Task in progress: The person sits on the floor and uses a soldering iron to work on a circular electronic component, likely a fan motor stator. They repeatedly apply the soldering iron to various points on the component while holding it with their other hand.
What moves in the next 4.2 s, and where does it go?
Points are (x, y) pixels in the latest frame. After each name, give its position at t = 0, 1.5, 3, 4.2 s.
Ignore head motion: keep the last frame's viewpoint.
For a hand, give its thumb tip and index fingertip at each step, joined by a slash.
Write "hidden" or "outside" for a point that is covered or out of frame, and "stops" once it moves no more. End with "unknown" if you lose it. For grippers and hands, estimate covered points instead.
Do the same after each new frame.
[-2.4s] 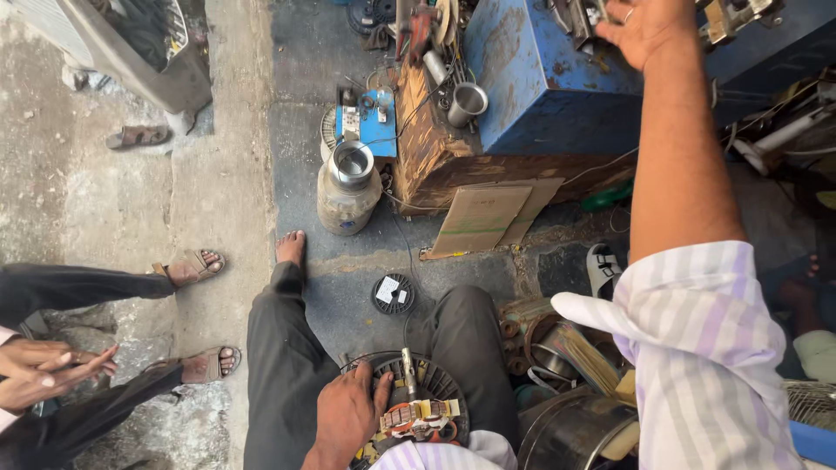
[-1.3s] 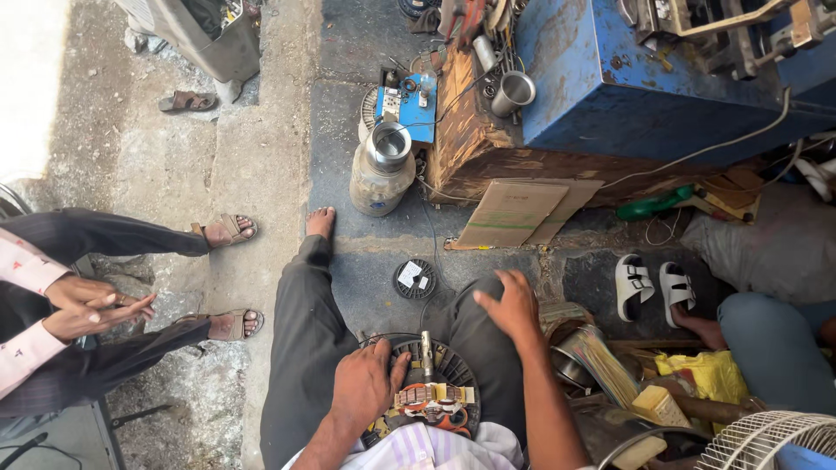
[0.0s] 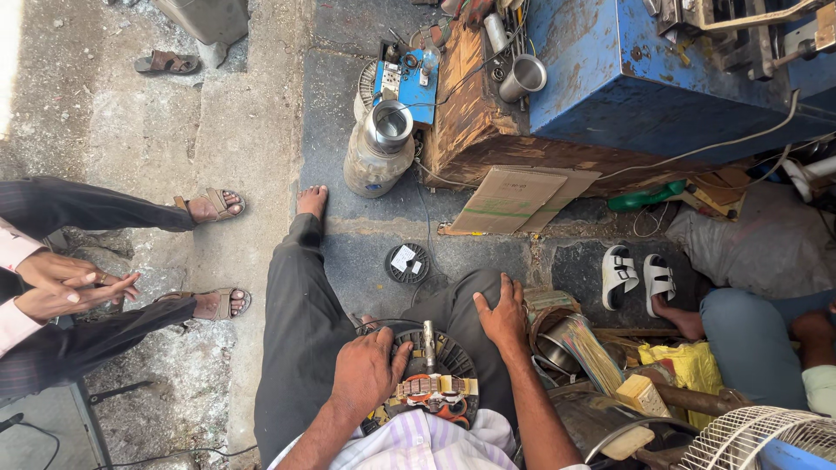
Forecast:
round fan motor stator with metal shaft: (430, 389) (423, 377) (424, 366) (454, 399)
left hand: (408, 346)/(387, 349) (405, 341)/(381, 345) (406, 331)/(383, 333) (451, 406)/(456, 395)
right hand: (476, 296)/(506, 273) (482, 299)/(511, 278) (484, 291)/(517, 271) (465, 369)/(445, 336)

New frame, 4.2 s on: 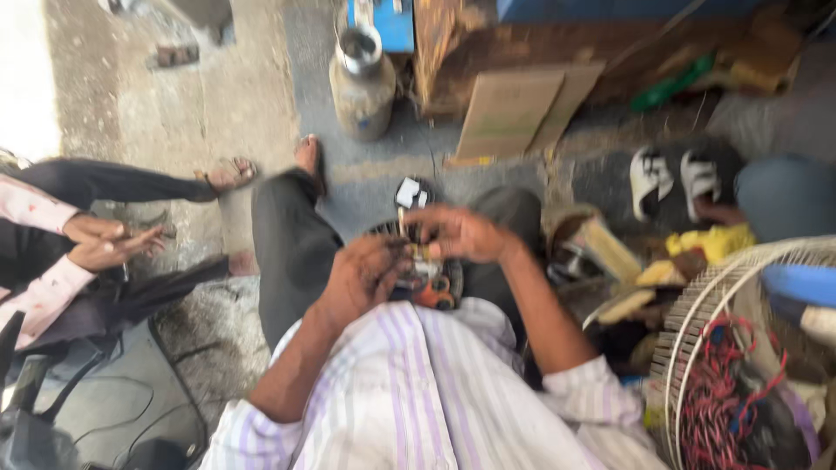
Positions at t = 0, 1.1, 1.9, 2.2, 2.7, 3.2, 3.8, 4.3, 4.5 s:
round fan motor stator with metal shaft: (413, 272) (402, 243) (409, 237) (399, 238) (399, 238) (425, 238) (418, 246) (406, 249) (405, 243)
left hand: (405, 270)/(406, 257) (416, 208)/(415, 204) (413, 258)/(404, 260) (432, 208)/(419, 203) (422, 218)/(408, 218) (417, 253)/(411, 250) (415, 268)/(403, 267) (411, 282)/(404, 284) (434, 217)/(419, 210)
right hand: (430, 252)/(409, 226) (424, 286)/(432, 283) (441, 267)/(431, 259) (449, 205)/(456, 202) (443, 191)/(449, 183) (438, 208)/(442, 201) (429, 230)/(432, 223) (432, 261)/(436, 258) (450, 203)/(459, 200)

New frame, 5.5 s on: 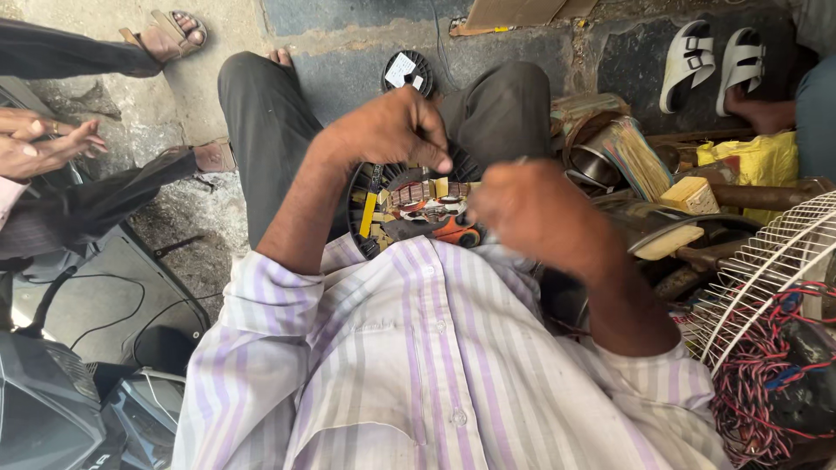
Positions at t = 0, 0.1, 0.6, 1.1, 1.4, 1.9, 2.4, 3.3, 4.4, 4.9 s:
round fan motor stator with metal shaft: (421, 201) (421, 201) (421, 201) (421, 201) (411, 230) (422, 229) (423, 222) (422, 216) (434, 215) (436, 222)
left hand: (449, 157)/(439, 148) (453, 158)/(449, 148) (471, 169)/(452, 152) (396, 183)/(387, 180) (400, 125)/(385, 108) (419, 162)/(398, 176) (410, 150)/(395, 166) (399, 151)/(399, 146) (421, 227)/(432, 204) (427, 231)/(431, 216)
right hand: (475, 226)/(485, 218) (459, 262)/(473, 258) (483, 172)/(488, 164) (463, 116)/(464, 100) outside outside (412, 166)/(406, 162) (410, 154)/(412, 159) (404, 162)/(422, 180) (402, 165)/(422, 182)

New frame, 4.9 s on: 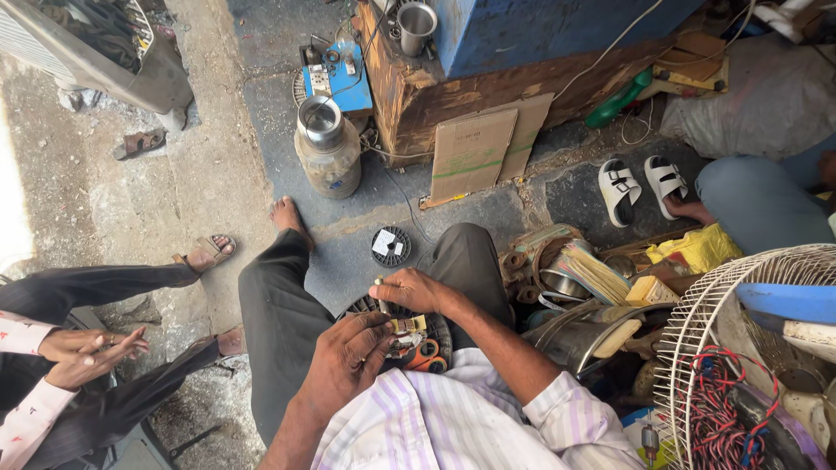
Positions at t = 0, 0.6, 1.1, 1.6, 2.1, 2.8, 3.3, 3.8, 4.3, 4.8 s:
round fan motor stator with metal shaft: (400, 334) (402, 335) (409, 335) (404, 336) (405, 333) (393, 337) (394, 338) (396, 326) (396, 326) (398, 310)
left hand: (390, 343)/(389, 330) (393, 345)/(390, 331) (415, 350)/(417, 323) (418, 341)/(419, 335) (409, 334)/(403, 308) (368, 295)/(365, 300) (367, 297)/(366, 301) (355, 275)/(350, 267) (402, 279)/(390, 280) (397, 340)/(388, 337)
right hand: (374, 291)/(395, 302) (374, 292)/(397, 306) (377, 292)/(388, 301) (378, 286)/(392, 299) (378, 291)/(386, 296) (377, 290)/(392, 302) (378, 289)/(402, 302) (414, 280)/(424, 274) (427, 269)/(442, 260) (400, 280)/(402, 272)

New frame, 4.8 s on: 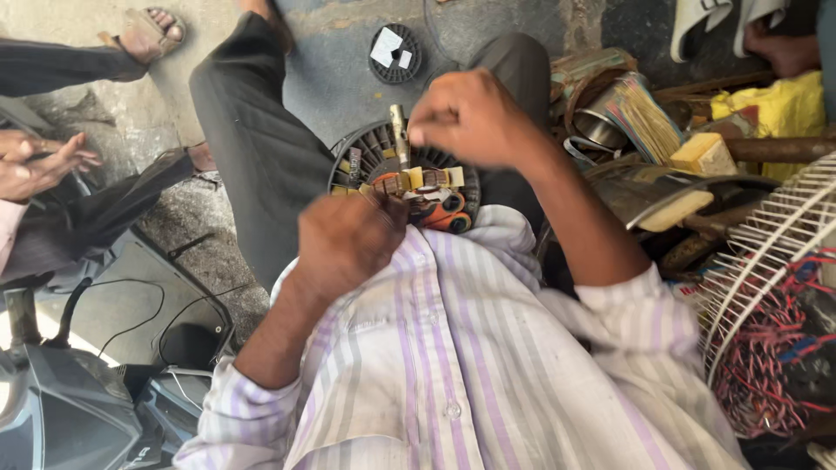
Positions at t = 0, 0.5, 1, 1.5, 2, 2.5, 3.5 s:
round fan motor stator with metal shaft: (410, 184) (404, 179) (393, 202) (393, 202) (393, 202) (393, 202) (409, 193)
left hand: (408, 225)/(398, 221) (412, 219)/(397, 220) (416, 166)/(410, 157) (398, 158)/(404, 154) (426, 151)/(417, 145) (416, 141)/(408, 138) (423, 230)/(408, 235)
right hand: (416, 146)/(420, 133) (438, 233)/(444, 223) (437, 252)/(455, 246) (445, 226)/(443, 229) (442, 151)/(460, 144) (434, 137)/(450, 122) (448, 171)/(451, 163)

